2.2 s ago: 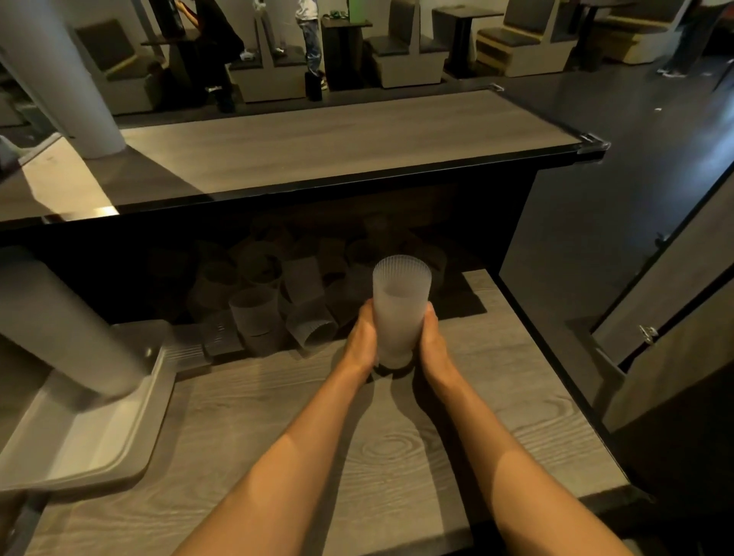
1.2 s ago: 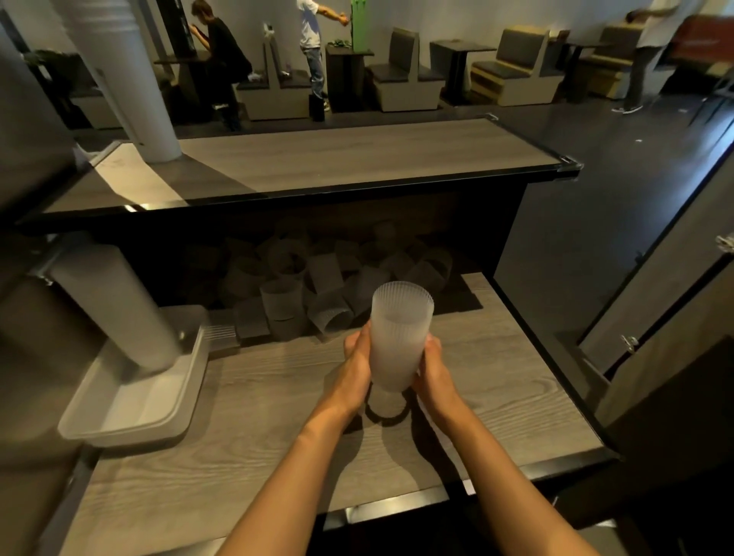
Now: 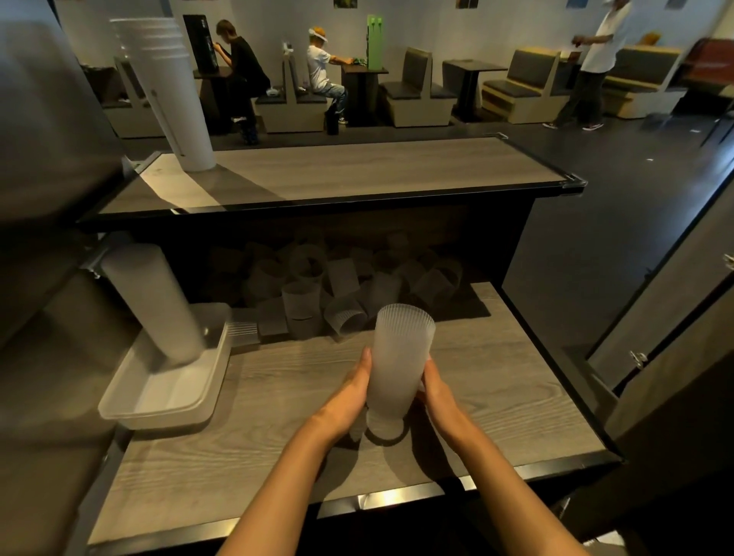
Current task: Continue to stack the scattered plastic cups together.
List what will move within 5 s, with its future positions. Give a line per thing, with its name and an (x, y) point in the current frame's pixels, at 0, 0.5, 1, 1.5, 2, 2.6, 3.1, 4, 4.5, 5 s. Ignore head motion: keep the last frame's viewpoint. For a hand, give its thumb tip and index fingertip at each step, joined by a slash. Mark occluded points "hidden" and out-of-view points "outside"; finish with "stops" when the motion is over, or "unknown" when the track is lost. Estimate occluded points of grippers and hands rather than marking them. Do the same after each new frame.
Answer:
stack of frosted ribbed plastic cups: (399, 361) (395, 317) (401, 318) (395, 349) (312, 285) (295, 286) (299, 290) (310, 356) (306, 340) (308, 336)
left hand: (371, 345)/(378, 348) (366, 293)/(388, 293) (375, 304)/(385, 292) (383, 358)/(383, 332) (296, 294)/(294, 269) (289, 282)/(283, 264) (290, 292)/(285, 276) (292, 369)/(301, 346) (287, 326)/(292, 325) (282, 324)/(292, 320)
right hand: (417, 348)/(402, 352) (421, 302)/(400, 304) (415, 310)/(408, 295) (394, 356)/(394, 332) (312, 298)/(310, 273) (299, 287)/(300, 265) (309, 295)/(303, 280) (320, 362)/(309, 343) (321, 321)/(321, 315) (322, 311)/(317, 318)

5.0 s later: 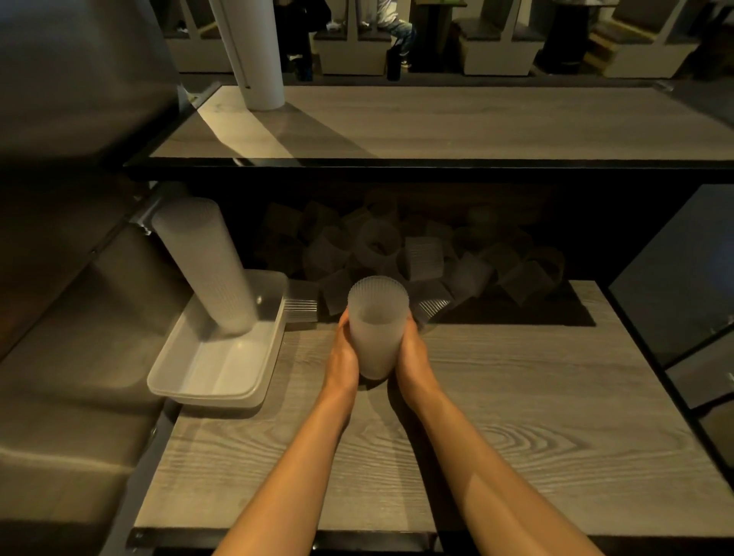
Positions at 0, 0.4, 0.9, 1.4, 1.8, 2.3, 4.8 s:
stack of frosted ribbed plastic cups: (377, 327) (378, 360) (403, 373) (443, 374) (478, 308) (447, 368) (444, 377)
left hand: (349, 311)/(359, 305) (360, 349)/(375, 351) (385, 367)/(391, 358) (411, 363)/(415, 358) (436, 310)/(449, 293) (415, 366)/(415, 356) (435, 360)/(417, 340)
right hand: (398, 301)/(386, 304) (399, 339)/(392, 326) (432, 359)/(413, 350) (458, 365)/(447, 355) (506, 311)/(490, 314) (488, 355)/(457, 362) (464, 360)/(451, 352)

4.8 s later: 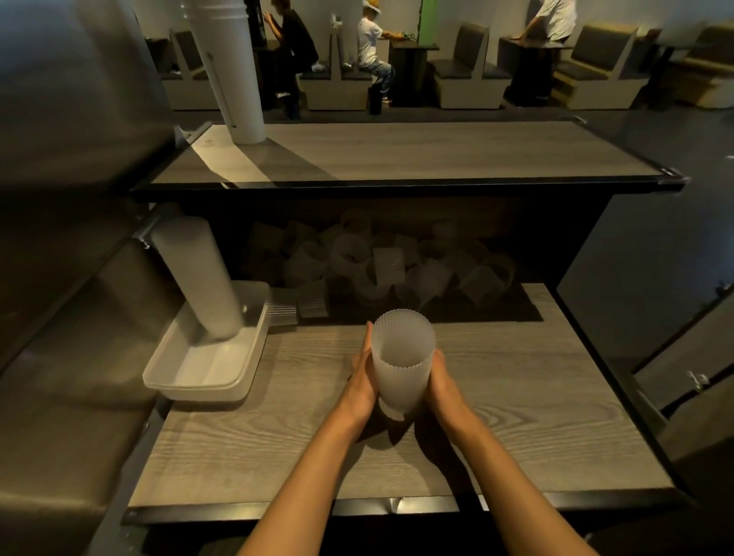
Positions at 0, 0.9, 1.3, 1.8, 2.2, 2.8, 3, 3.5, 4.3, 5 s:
stack of frosted ribbed plastic cups: (403, 361) (417, 355) (410, 322) (399, 354) (378, 324) (341, 295) (341, 296) (348, 302) (337, 291) (323, 294)
left hand: (393, 345)/(382, 334) (396, 342)/(407, 339) (378, 313)/(390, 308) (374, 351)/(382, 355) (336, 312)/(348, 314) (323, 302)/(321, 293) (321, 302)/(321, 294) (322, 302)/(331, 297) (305, 312)/(288, 287) (297, 298)/(303, 291)
right hand: (416, 344)/(408, 339) (433, 347)/(426, 369) (436, 310)/(418, 320) (412, 350)/(404, 363) (383, 324)/(373, 326) (364, 277)/(348, 280) (363, 274)/(338, 277) (374, 281)/(358, 289) (356, 273)/(347, 286) (343, 280)/(335, 285)

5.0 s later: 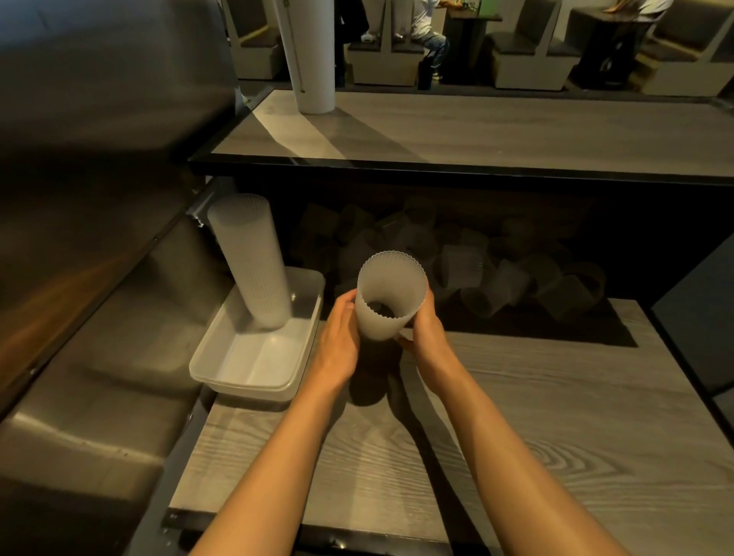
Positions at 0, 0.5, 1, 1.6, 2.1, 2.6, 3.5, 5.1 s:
stack of frosted ribbed plastic cups: (389, 295) (374, 312) (364, 296) (398, 322) (427, 364) (448, 379) (455, 377) (420, 352)
left hand: (362, 298)/(364, 289) (363, 311)/(353, 300) (342, 300)/(339, 301) (381, 314)/(385, 316) (414, 356)/(420, 344) (432, 393)/(439, 375) (461, 378)/(444, 363) (417, 387)/(410, 380)
right hand: (416, 282)/(400, 285) (383, 291)/(372, 293) (380, 271)/(371, 281) (426, 289)/(392, 305) (461, 328)/(422, 339) (490, 346)/(451, 370) (510, 338)/(474, 353) (476, 354)/(465, 345)

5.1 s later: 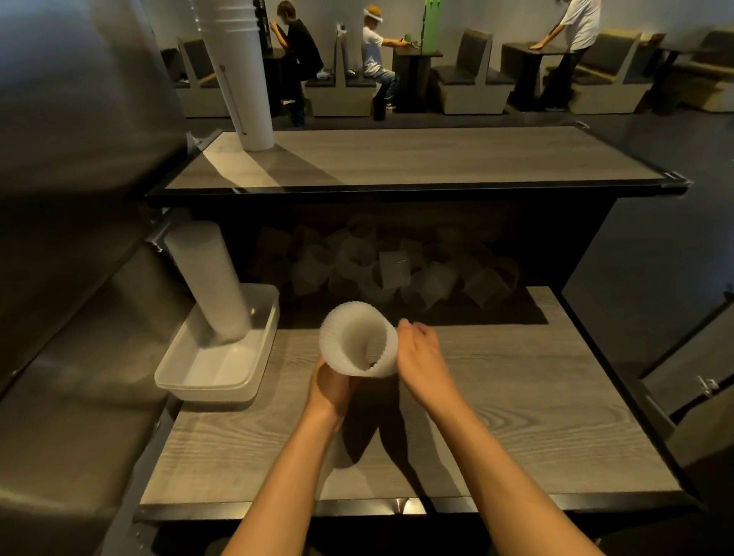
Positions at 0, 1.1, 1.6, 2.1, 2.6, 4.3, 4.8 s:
stack of frosted ribbed plastic cups: (359, 342) (389, 255) (428, 283) (389, 328) (407, 337) hidden hidden
left hand: (359, 372)/(356, 368) (383, 255)/(386, 244) (400, 279)/(413, 276) (379, 318)/(379, 317) (373, 331)/(386, 334) unknown
right hand: (400, 335)/(396, 331) (415, 238)/(410, 246) (437, 280)/(426, 282) (403, 319)/(396, 330) (409, 344)/(401, 344) unknown

